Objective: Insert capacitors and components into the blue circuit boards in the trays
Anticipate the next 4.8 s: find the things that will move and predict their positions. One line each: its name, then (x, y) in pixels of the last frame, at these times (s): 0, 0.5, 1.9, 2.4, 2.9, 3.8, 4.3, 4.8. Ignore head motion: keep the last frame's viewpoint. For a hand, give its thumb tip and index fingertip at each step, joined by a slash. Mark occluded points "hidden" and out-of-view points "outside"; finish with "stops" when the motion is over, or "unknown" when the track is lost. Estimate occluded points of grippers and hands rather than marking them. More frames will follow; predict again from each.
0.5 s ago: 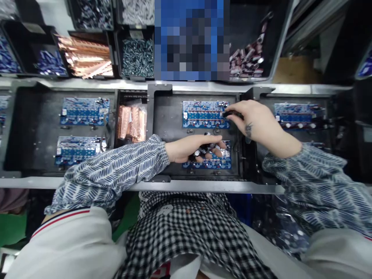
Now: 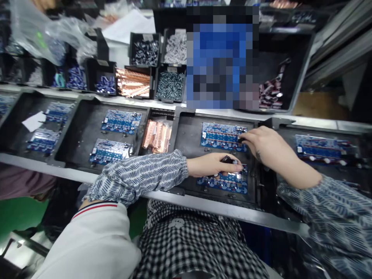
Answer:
handful of black capacitors: (228, 161) (175, 78) (227, 175) (230, 172) (226, 172) (222, 172) (218, 176) (208, 199)
black capacitor: (241, 138) hidden (241, 145) (242, 145) (243, 148) hidden hidden hidden
black capacitor: hidden hidden hidden (239, 168) (241, 166) (245, 142) hidden hidden
black capacitor: hidden hidden hidden hidden hidden hidden (244, 159) (252, 150)
left hand: (253, 172)/(239, 167) (196, 69)/(195, 77) (246, 173)/(240, 177) (237, 168)/(240, 170) (238, 169)/(239, 166) (235, 162)/(232, 167) (231, 159)/(233, 166) (218, 194)/(221, 189)
right hand: (241, 139)/(238, 140) (255, 144)/(248, 133) (243, 148)/(241, 145) (242, 148)/(243, 146) (243, 164)/(236, 159) (246, 144)/(244, 141) (246, 158)/(243, 157) (250, 152)/(249, 151)

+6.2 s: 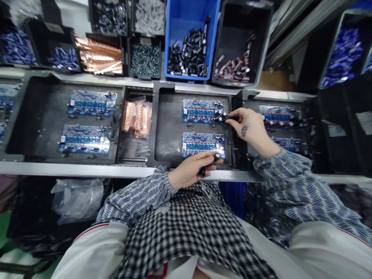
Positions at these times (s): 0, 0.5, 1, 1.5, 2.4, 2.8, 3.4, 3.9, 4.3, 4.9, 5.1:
handful of black capacitors: (208, 166) (205, 166) (202, 167) (203, 173) (206, 174) (213, 178) (212, 176) (207, 172) (211, 175) (219, 173) (218, 172)
black capacitor: hidden hidden hidden hidden hidden (222, 163) (222, 155) (220, 155) hidden hidden hidden
left hand: (213, 157)/(218, 154) (213, 156)/(216, 154) (209, 157)/(212, 156) (210, 170)/(218, 161) (213, 154)/(213, 171) (216, 162)/(219, 171) (214, 164)/(221, 170) (219, 178)/(213, 172) (216, 181)/(220, 168) (221, 171)/(220, 173) (219, 171)/(218, 172)
right hand: (226, 121)/(227, 117) (225, 123)/(223, 122) (224, 122)/(222, 120) (223, 155)/(218, 152) (220, 150)/(217, 147) (221, 165)/(219, 162) (222, 156)/(223, 154) (219, 161)/(219, 157) (228, 155)/(227, 152) (226, 152)/(224, 150) (228, 157)/(224, 150)

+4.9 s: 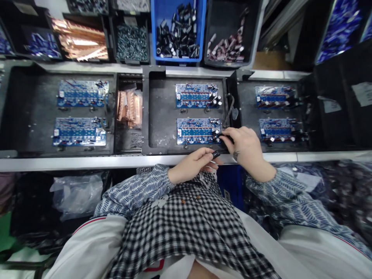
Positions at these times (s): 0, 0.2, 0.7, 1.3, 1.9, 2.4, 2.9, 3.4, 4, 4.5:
black tray with two populated circuit boards: (274, 112) (274, 112) (274, 112) (274, 112) (274, 112) (274, 112) (278, 110) (298, 114) (316, 111) (315, 111)
left hand: (216, 154)/(215, 156) (215, 154)/(214, 155) (219, 168)/(218, 162) (218, 169)/(218, 169) (234, 164)/(236, 164) (253, 159)/(244, 138) (254, 169)/(244, 141) (277, 171)/(269, 142) (254, 174)/(249, 165) (141, 137)/(136, 145)
right hand: (221, 136)/(219, 135) (224, 140)/(219, 134) (227, 140)/(228, 138) (224, 139)/(224, 137) (219, 141)/(217, 143) (239, 147)/(241, 136) (237, 145)/(237, 138) (262, 145)/(260, 137) (287, 147)/(289, 140) (220, 143)/(220, 133)

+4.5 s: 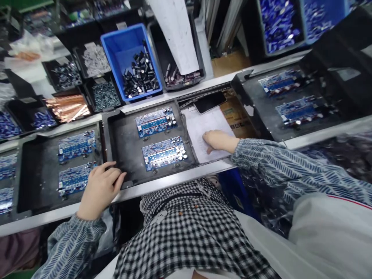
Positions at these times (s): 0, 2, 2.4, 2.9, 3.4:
white paper sheet: hidden (91, 11) (18, 18) (37, 35) (29, 48)
white printed paper sheet: (176, 33) (176, 33) (176, 33) (162, 36) (157, 34)
left hand: (124, 172)/(123, 179) (51, 21)/(64, 24) (24, 48)/(26, 43) (69, 50)/(64, 31) (146, 55)/(147, 53)
right hand: (209, 151)/(207, 141) (186, 94)/(186, 90) (175, 91)/(172, 75) (172, 83)/(167, 75) (192, 67)/(189, 61)

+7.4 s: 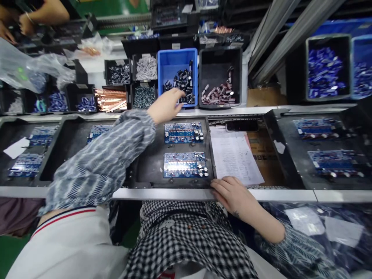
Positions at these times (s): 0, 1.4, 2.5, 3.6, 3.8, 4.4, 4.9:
black tray with two blue circuit boards: (173, 152) (219, 148) stops
handful of brown capacitors: hidden (228, 102) (205, 164) (211, 169) (213, 168) (216, 168) (218, 178)
left hand: (181, 104)/(187, 98) (236, 91)/(236, 99) (208, 158)/(212, 154) (211, 152)/(219, 159) (217, 156)/(223, 157) (223, 160)/(218, 156) (224, 168)/(229, 162)
right hand: (214, 189)/(209, 187) (257, 152)/(251, 142) (212, 138)/(209, 138) (222, 137)/(219, 138) (222, 138)/(218, 139) (219, 143)/(217, 140) (230, 138)/(229, 139)

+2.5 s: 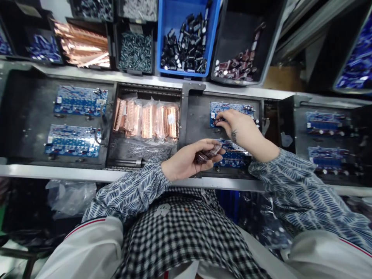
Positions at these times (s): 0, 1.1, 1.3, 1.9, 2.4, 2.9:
handful of brown capacitors: (208, 153) (214, 158) (216, 158) (219, 159) (220, 169) (218, 175)
left hand: (213, 146)/(219, 143) (216, 139)/(226, 150) (223, 145)/(230, 146) (229, 150)/(224, 145) (229, 159)/(236, 154) (233, 161)/(241, 160)
right hand: (217, 121)/(213, 121) (229, 122)/(225, 122) (229, 122)/(223, 123) (226, 129)/(223, 125) (238, 124)/(235, 125) (236, 123)/(233, 125)

